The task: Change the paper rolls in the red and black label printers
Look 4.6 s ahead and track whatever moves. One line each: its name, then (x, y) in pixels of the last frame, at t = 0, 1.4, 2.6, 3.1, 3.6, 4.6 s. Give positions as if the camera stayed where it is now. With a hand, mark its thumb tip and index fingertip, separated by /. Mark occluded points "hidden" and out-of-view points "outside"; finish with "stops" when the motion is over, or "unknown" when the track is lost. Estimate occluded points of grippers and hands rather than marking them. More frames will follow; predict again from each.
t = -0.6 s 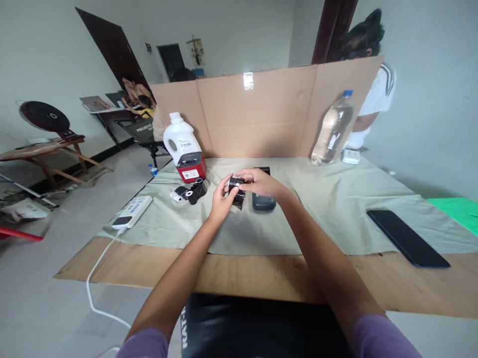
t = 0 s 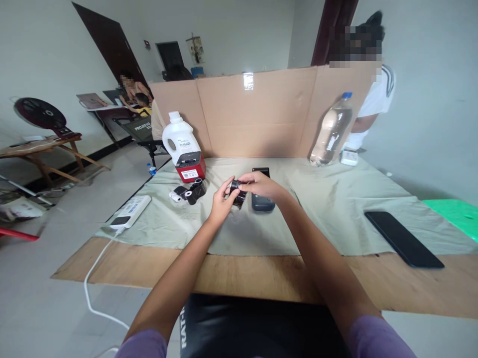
black paper roll: (238, 190) (244, 192) (262, 194) (262, 194) (260, 195) hidden
left hand: (239, 189)/(235, 177) (244, 193)/(240, 178) (260, 212)/(256, 191) (261, 213)/(258, 193) (261, 212)/(257, 193) (262, 212)/(268, 208)
right hand: (239, 188)/(237, 190) (245, 186)/(244, 189) (262, 184)/(258, 183) (262, 180)/(262, 180) (264, 184)/(266, 178) (266, 188)/(265, 182)

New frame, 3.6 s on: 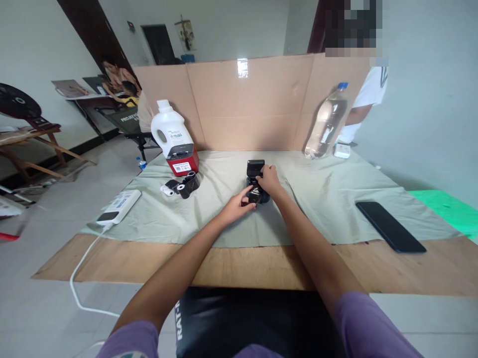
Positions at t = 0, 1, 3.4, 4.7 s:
black label printer: (258, 185) (257, 188) (313, 164) (311, 166)
left hand: (256, 205)/(252, 186) (257, 205)/(263, 200) (312, 179)/(306, 159) (171, 154)/(174, 154)

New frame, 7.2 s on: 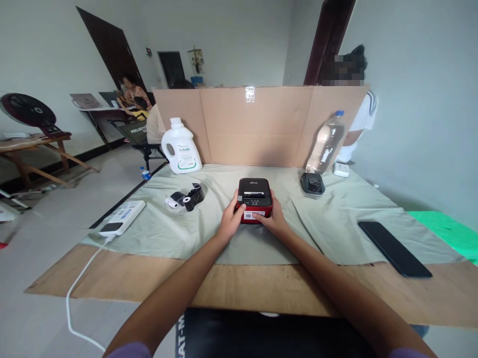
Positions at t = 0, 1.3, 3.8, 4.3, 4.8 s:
red label printer with black lid: (255, 200) (255, 201) (253, 186) stops
left hand: (244, 204)/(240, 190) (236, 196)/(240, 201) unknown
right hand: (253, 214)/(270, 189) (255, 212)/(266, 190) (192, 173)/(191, 168) (184, 174)/(184, 171) (186, 199)/(180, 200)

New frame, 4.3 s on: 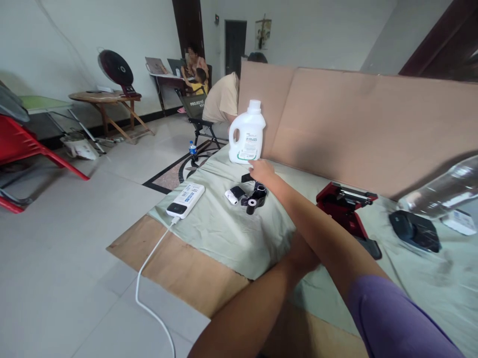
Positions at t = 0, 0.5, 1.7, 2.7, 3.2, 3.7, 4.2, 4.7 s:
red label printer with black lid: (345, 212) (345, 212) (345, 212) (345, 212) (346, 229) (351, 239) (349, 239) (343, 236)
black paper roll: (252, 205) (250, 203) (348, 228) (337, 232) (348, 238) hidden hidden hidden
right hand: (250, 170)/(248, 165) (255, 204)/(246, 202) (358, 215)/(360, 217) (343, 222)/(335, 216) (383, 196)/(370, 191) (366, 230)/(360, 210) (366, 233)/(360, 212) (371, 233)/(360, 217)

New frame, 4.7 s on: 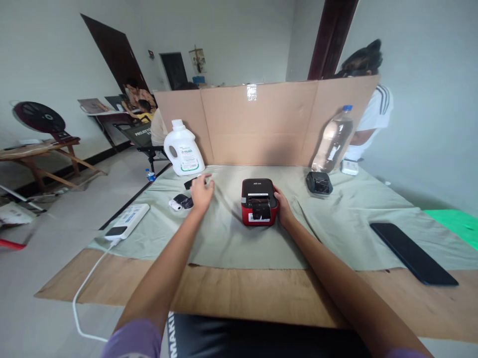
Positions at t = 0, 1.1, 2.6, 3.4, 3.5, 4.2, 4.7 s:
black label printer: (319, 183) (319, 183) (319, 183) (316, 179) (316, 179) (258, 199) (261, 203)
red label printer with black lid: (258, 202) (260, 203) (193, 174) stops
black paper roll: (193, 183) (159, 203) hidden (160, 207) stops
left hand: (211, 182)/(211, 176) (165, 199)/(159, 200) (183, 171)/(183, 167) (251, 210)/(250, 200) (251, 212)/(250, 202) (252, 215)/(254, 200) (248, 214)/(254, 204)
right hand: (274, 193)/(270, 184) (275, 194)/(271, 186) (193, 181)/(196, 167) (310, 182)/(328, 174) (310, 184)/(332, 174) (253, 203)/(269, 184) (250, 212)/(270, 190)

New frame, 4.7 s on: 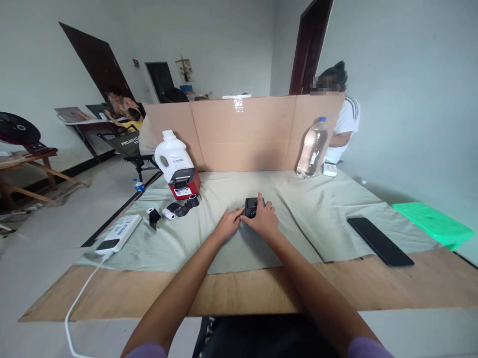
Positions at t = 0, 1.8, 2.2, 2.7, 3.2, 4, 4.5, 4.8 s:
left hand: (240, 218)/(246, 207) (246, 207)/(244, 203) unknown
right hand: (242, 215)/(259, 194) (268, 200)/(266, 198) (268, 200)/(266, 198) (268, 200)/(266, 198) (268, 200)/(265, 199) (265, 202)/(264, 199) (265, 202)/(259, 199) (258, 204)/(255, 205)

